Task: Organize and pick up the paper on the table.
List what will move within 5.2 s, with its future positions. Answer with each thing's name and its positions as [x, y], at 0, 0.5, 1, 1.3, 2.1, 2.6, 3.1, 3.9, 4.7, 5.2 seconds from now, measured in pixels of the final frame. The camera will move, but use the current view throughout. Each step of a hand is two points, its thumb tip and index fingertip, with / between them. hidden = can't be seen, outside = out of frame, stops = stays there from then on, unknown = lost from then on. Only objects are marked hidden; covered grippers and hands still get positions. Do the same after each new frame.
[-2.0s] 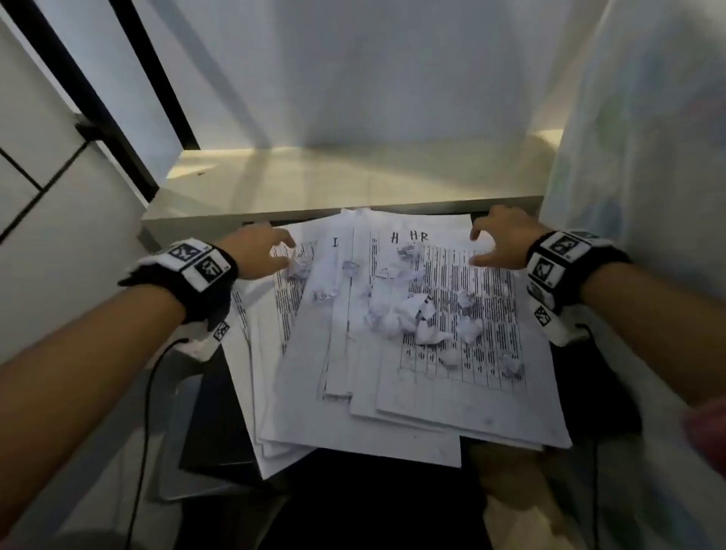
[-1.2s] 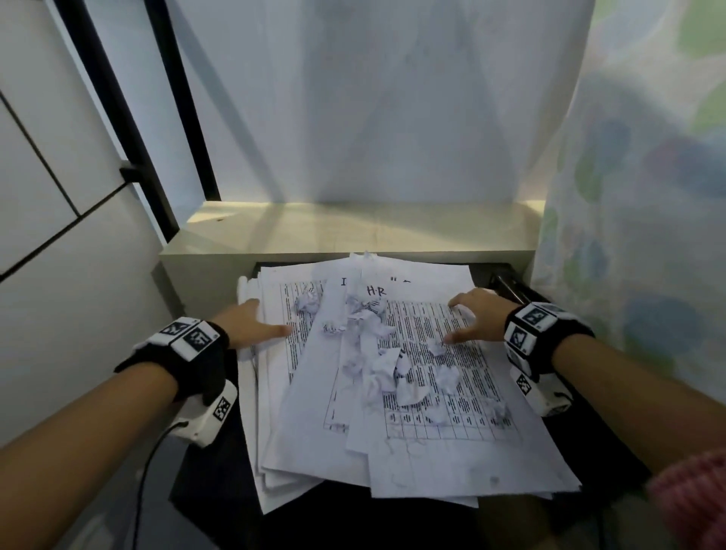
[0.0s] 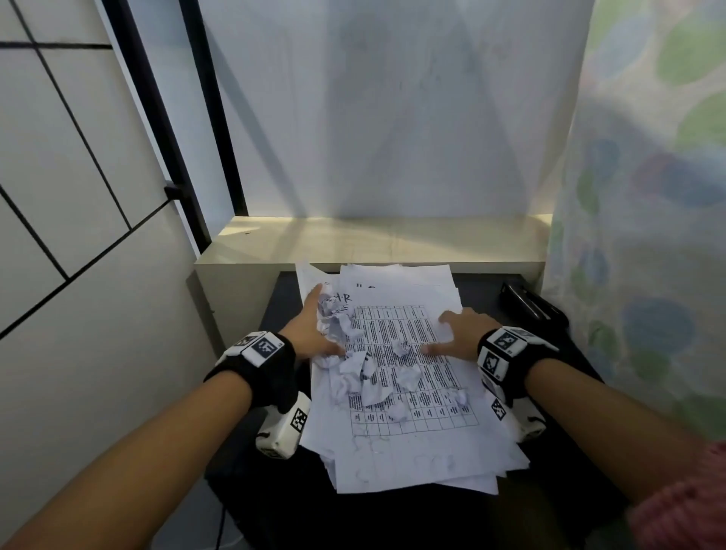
stack of printed paper sheets marked HR: [399, 376] [396, 352] [395, 331] [398, 313] [400, 296] [393, 293] [398, 274] [401, 172] [408, 197] [412, 210]
left hand: [346, 350]/[320, 284] [344, 326]/[311, 258] [342, 313]/[311, 244] [347, 302]/[313, 227] [350, 287]/[329, 226] [352, 283]/[336, 230] [349, 260]/[328, 218] [354, 186]/[319, 147] [356, 176]/[336, 150] [341, 230]/[325, 204]
right hand: [417, 351]/[441, 321] [457, 337]/[479, 312] [433, 327]/[456, 331] [455, 293]/[458, 291] [456, 264]/[460, 244] [434, 285]/[470, 279] [466, 261]/[468, 246] [487, 150]/[477, 148] [466, 179]/[471, 159] [466, 177]/[475, 167]

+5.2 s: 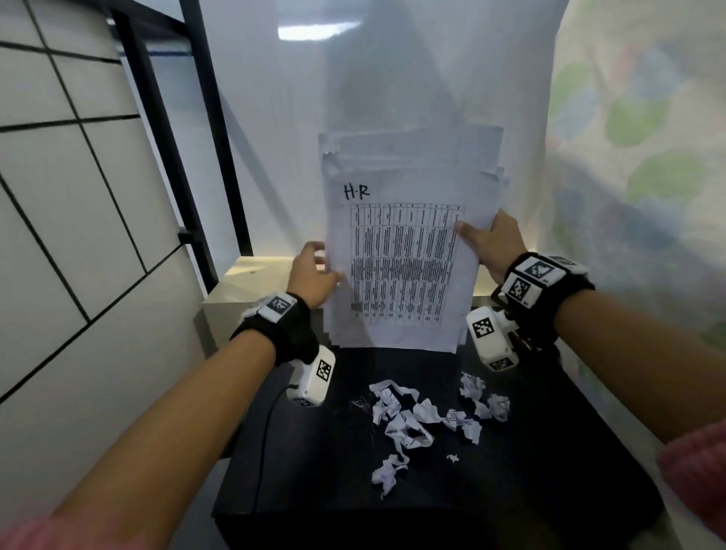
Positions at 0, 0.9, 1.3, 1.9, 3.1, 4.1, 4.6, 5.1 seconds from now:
stack of printed paper sheets marked HR: [405, 252] [403, 256] [400, 271] [397, 242] [400, 281] [394, 276] stops
left hand: [341, 271]/[326, 247] [356, 217]/[336, 199] [350, 222]/[333, 212] [336, 207]/[325, 182] [349, 189]/[303, 114] [331, 245]/[326, 238] [332, 257]/[332, 251] [315, 178]/[317, 189]
right hand: [452, 223]/[460, 213] [433, 213]/[458, 199] [435, 219]/[466, 203] [444, 213]/[458, 190] [442, 252]/[441, 240] [449, 256]/[447, 239] [445, 276]/[440, 270] [443, 275]/[438, 271]

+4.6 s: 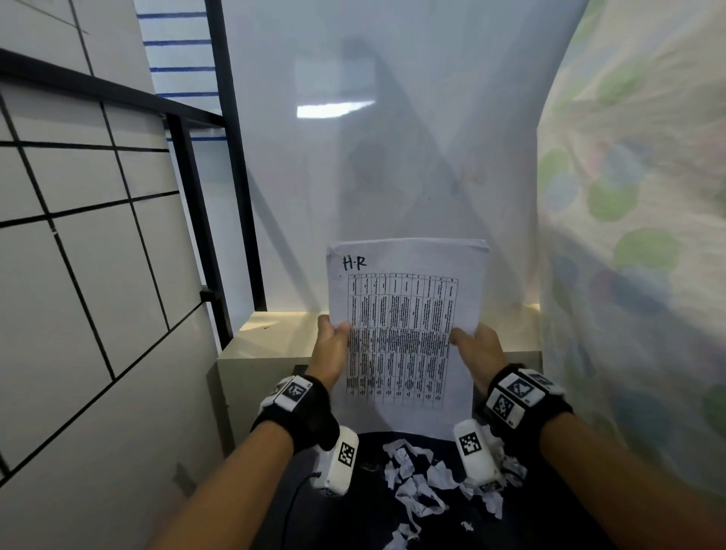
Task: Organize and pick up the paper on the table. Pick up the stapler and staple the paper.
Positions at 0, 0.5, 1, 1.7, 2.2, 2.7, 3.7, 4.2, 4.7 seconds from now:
stack of printed paper sheets marked HR: [404, 337] [404, 339] [401, 338] [400, 337] [401, 336] [401, 337] [410, 341] [410, 320] [399, 342]
black stapler: hidden hidden hidden [528, 398] [515, 388] [511, 385] [505, 281] [511, 272] [487, 318]
left hand: [345, 317]/[345, 312] [331, 248]/[334, 259] [323, 250]/[339, 261] [335, 245]/[341, 260] [339, 248]/[344, 264] [339, 248]/[345, 263] [341, 242]/[351, 254] [355, 290]/[350, 295] [352, 318]/[344, 316]
right hand: [452, 335]/[447, 329] [451, 334]/[446, 330] [449, 315]/[449, 297] [517, 381]/[527, 368] [524, 392]/[534, 387] [509, 394]/[529, 391] [461, 294]/[481, 281] [469, 283]/[484, 267] [452, 329]/[467, 317]

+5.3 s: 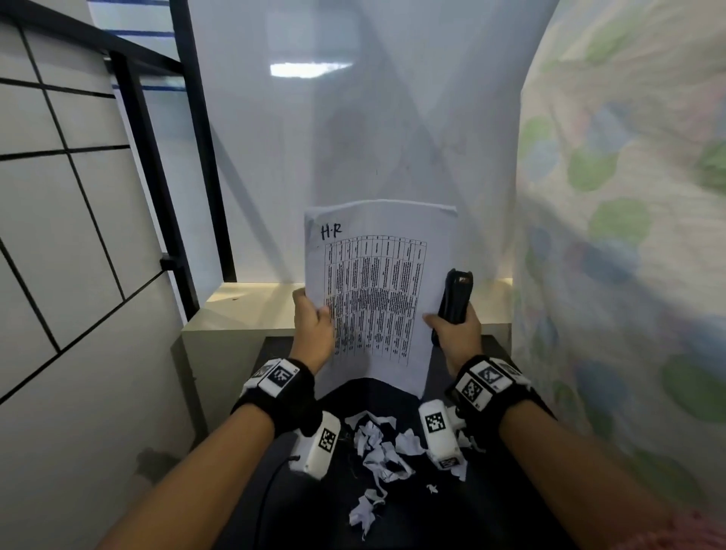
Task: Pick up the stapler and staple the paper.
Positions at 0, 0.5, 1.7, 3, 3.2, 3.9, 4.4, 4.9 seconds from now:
stack of printed paper sheets marked HR: [377, 297] [372, 315] [380, 307] [357, 309] [352, 307] [372, 341] [370, 314] [378, 307]
black stapler: [454, 303] [457, 306] [462, 312] [329, 168] [300, 167] [315, 157] [466, 179] [497, 374]
left hand: [322, 304]/[318, 288] [320, 308]/[316, 294] [316, 233]/[317, 233] [320, 236]/[330, 243] [317, 238]/[323, 253] [333, 244]/[339, 255] [334, 238]/[349, 232] [326, 234]/[335, 223]
right hand: [424, 314]/[439, 301] [428, 323]/[442, 305] [430, 326]/[445, 311] [307, 161]/[326, 155] [281, 155]/[301, 160] [303, 155]/[312, 170] [474, 154]/[476, 164] [482, 385]/[507, 376]

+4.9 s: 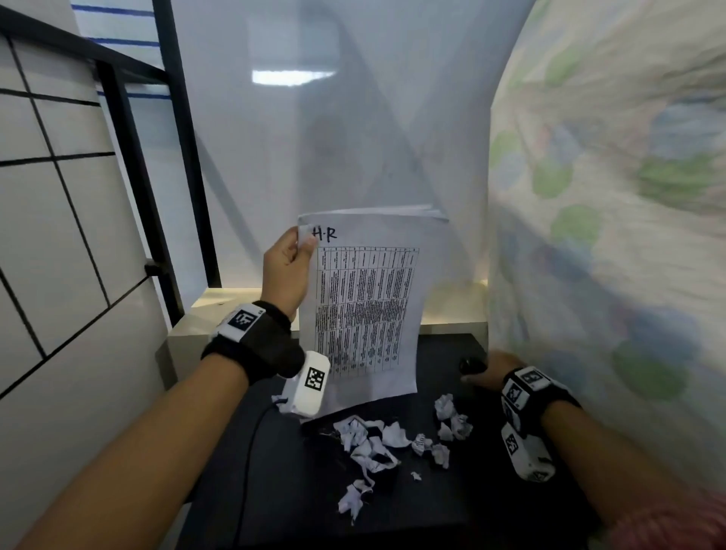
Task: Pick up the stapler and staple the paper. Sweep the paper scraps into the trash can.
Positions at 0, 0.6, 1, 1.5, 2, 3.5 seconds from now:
stack of printed paper sheets marked HR: [363, 306] [371, 287] [355, 252] [314, 270] [263, 293] [240, 322]
black stapler: [473, 366] hidden hidden hidden [488, 405] [488, 405]
crumpled white paper scraps: [390, 445] [390, 445] [390, 445] [390, 445] [395, 431] [416, 389]
left hand: [313, 238]/[321, 227] [309, 210]/[321, 201] [271, 174]/[279, 174] [251, 323]/[253, 310] [207, 354]/[209, 346] [182, 386]/[191, 380]
right hand: [460, 379]/[483, 370] [409, 316]/[440, 278] [409, 307]/[411, 293] [364, 322]/[360, 320] [335, 533]/[326, 461] [299, 466]/[296, 417]

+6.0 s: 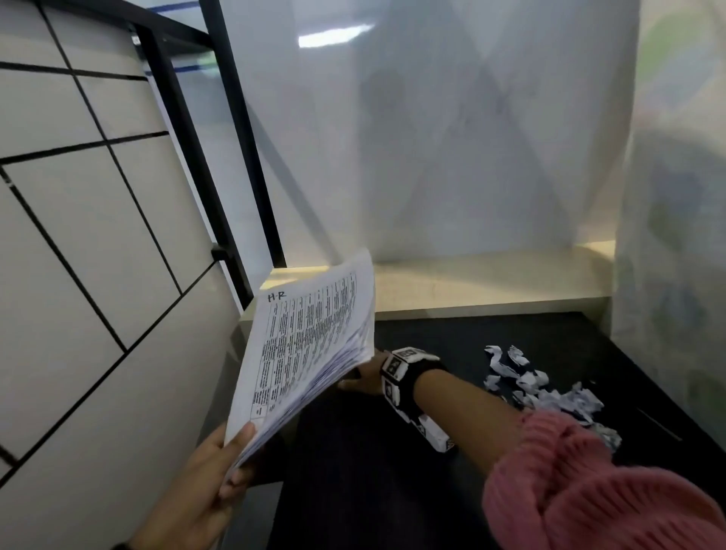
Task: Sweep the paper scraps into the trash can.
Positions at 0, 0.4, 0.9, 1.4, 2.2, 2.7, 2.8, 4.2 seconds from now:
stack of printed paper sheets marked HR: [309, 346] [321, 375] [389, 424] [398, 432] [389, 411] stops
crumpled white paper scraps: [550, 397] [550, 397] [567, 424] [588, 437] [581, 425] [573, 413] [580, 413] [623, 442]
left hand: [248, 430]/[258, 428] [264, 456]/[275, 451] [326, 466]/[321, 474] outside/[438, 476] [534, 404]/[531, 346] [546, 390]/[537, 364] [542, 388]/[536, 371] [535, 417]/[521, 396]
right hand: [338, 387]/[349, 353] [437, 407]/[451, 364] [521, 368]/[526, 374] [596, 465]/[573, 400] [562, 460]/[535, 384] [563, 416]/[545, 397] [570, 406]/[556, 394] [599, 422]/[602, 415]

